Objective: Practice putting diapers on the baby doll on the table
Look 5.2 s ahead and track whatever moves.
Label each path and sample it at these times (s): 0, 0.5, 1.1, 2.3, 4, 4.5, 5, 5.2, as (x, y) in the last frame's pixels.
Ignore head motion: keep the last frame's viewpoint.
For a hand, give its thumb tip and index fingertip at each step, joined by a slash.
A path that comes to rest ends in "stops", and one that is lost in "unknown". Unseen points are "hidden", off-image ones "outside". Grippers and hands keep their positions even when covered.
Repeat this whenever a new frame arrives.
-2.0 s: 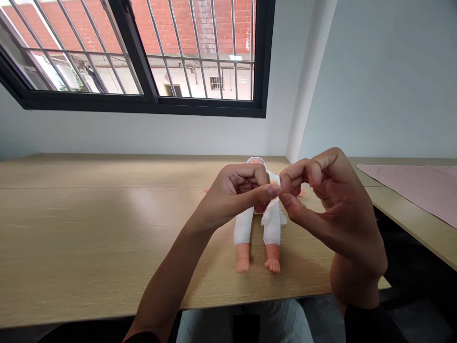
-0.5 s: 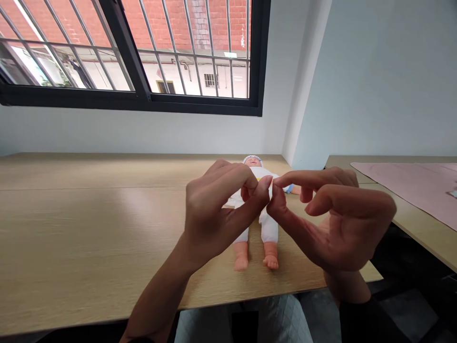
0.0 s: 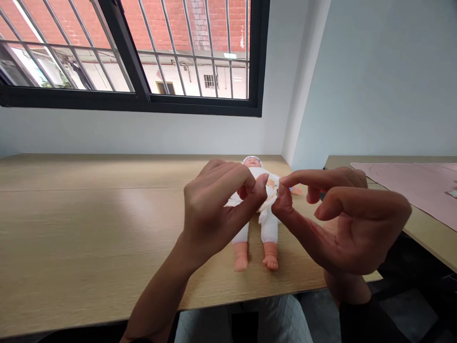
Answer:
small clear tape strip: (276, 186) (277, 186) (285, 190) (275, 198) (277, 198) (270, 174) stops
left hand: (267, 177)/(251, 205) (264, 171)/(250, 204) (292, 189)/(262, 230) (286, 201)/(252, 225) (282, 191)/(265, 203) (274, 175)/(262, 176) (273, 183)/(262, 178) (272, 183)/(263, 179)
right hand: (284, 195)/(315, 233) (286, 194)/(319, 212) (283, 203)/(348, 212) (269, 217)/(305, 213) unknown

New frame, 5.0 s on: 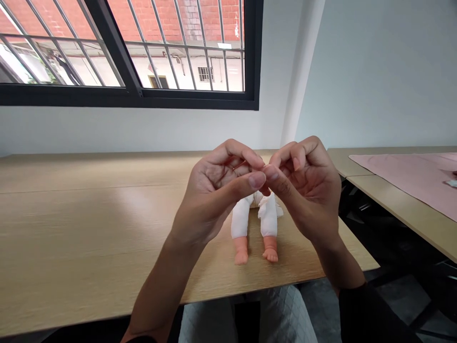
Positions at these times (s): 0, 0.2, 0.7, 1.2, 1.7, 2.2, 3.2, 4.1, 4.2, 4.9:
white printed diaper: (256, 200) (256, 200) (256, 200) (256, 200) (256, 200) (261, 189) (257, 188) (253, 188) stops
small clear tape strip: (264, 171) (264, 172) (268, 171) (274, 169) hidden hidden hidden hidden hidden hidden
left hand: (267, 177)/(257, 172) (267, 178)/(257, 173) (273, 176)/(260, 174) (262, 168)/(259, 171) (286, 188)/(284, 189) (279, 200)/(278, 199) (272, 187)/(270, 192) stops
right hand: (262, 179)/(301, 178) (266, 174)/(298, 174) (277, 178)/(305, 175) (284, 161)/(310, 163) (284, 216)/(283, 210) (283, 192)/(287, 195) (276, 195)/(278, 185) (281, 187)/(284, 185) (282, 186)/(284, 185) (284, 185)/(288, 184)

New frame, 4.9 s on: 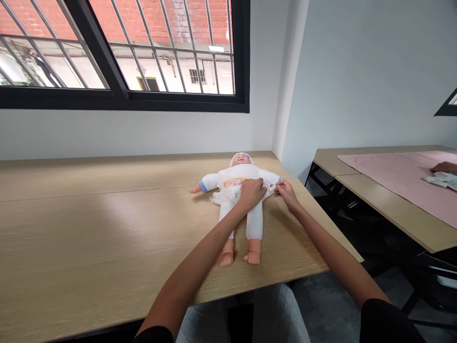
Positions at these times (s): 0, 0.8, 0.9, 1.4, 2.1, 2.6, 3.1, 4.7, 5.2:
white printed diaper: (238, 191) (238, 191) (237, 191) (239, 190) (243, 191) (239, 191) (220, 195) (241, 194) (235, 194)
left hand: (261, 188)/(261, 190) (264, 187)/(263, 181) (265, 187)/(265, 182) (268, 197)/(264, 202) (277, 209)/(268, 200) (281, 207)/(271, 193) (277, 200)/(270, 196) (243, 187)/(247, 186) (220, 204)/(220, 196)
right hand: (273, 186)/(277, 185) (272, 188)/(275, 186) (272, 187)/(275, 185) (272, 189)/(275, 186) (271, 187)/(274, 186) (271, 186)/(276, 186) (261, 182)/(270, 181) (280, 178)/(281, 181) (283, 174)/(281, 181)

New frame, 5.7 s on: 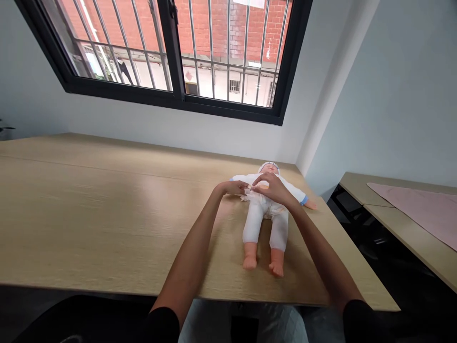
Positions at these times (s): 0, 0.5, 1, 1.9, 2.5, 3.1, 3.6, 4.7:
white printed diaper: (265, 202) (267, 205) (267, 205) (271, 204) (272, 204) (273, 204) (276, 201) (279, 201)
right hand: (253, 187)/(255, 187) (246, 193)/(252, 193) (254, 186)/(255, 191) (254, 188)/(249, 175) (260, 195)/(255, 191) (260, 197)/(257, 189) (280, 194)/(278, 176) (278, 183)/(274, 180)

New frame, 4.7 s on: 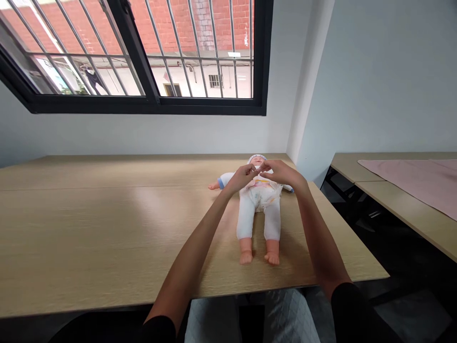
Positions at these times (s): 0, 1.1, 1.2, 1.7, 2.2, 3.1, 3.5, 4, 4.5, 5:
small clear tape strip: (257, 171) (253, 156) (253, 156) (253, 155) (255, 150) (259, 154) (260, 157) (263, 158) stops
left hand: (259, 171)/(253, 178) (254, 154)/(259, 161) (255, 155)/(258, 163) (257, 153)/(259, 160) (257, 147)/(260, 160) (263, 148)/(254, 166) (262, 152)/(253, 170) (266, 158)/(259, 174) (265, 155)/(258, 164) (263, 156)/(258, 167)
right hand: (262, 175)/(259, 173) (258, 156)/(253, 156) (258, 156)/(252, 156) (256, 156)/(249, 157) (257, 152)/(258, 149) (260, 159)/(273, 144) (261, 161)/(277, 149) (261, 161)/(290, 155) (263, 161)/(288, 150) (268, 160)/(289, 151)

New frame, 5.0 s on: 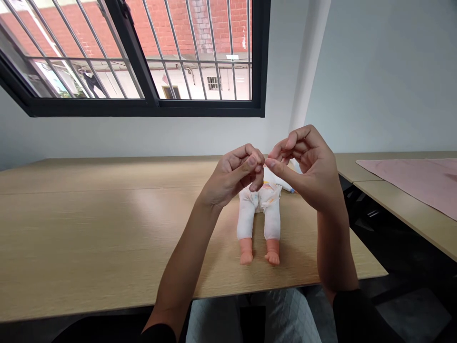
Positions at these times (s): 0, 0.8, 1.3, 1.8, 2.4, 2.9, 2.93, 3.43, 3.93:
small clear tape strip: (265, 158) (266, 170) (270, 173) (271, 168) (271, 170) (271, 170) (270, 169) (282, 173) (273, 173)
left hand: (262, 158)/(257, 168) (269, 167)/(260, 174) (274, 170)/(262, 176) (276, 168)/(266, 172) (275, 164)/(268, 172) (278, 164)/(268, 172) (278, 164)/(267, 172) (281, 168)/(272, 178) (273, 170)/(266, 169)
right hand: (267, 162)/(287, 153) (268, 177)/(278, 168) (271, 181)/(280, 173) (272, 176)/(286, 170) (269, 180)/(295, 188) (267, 192)/(281, 199) (266, 192)/(279, 199) (285, 187)/(344, 196) (275, 178)/(302, 176)

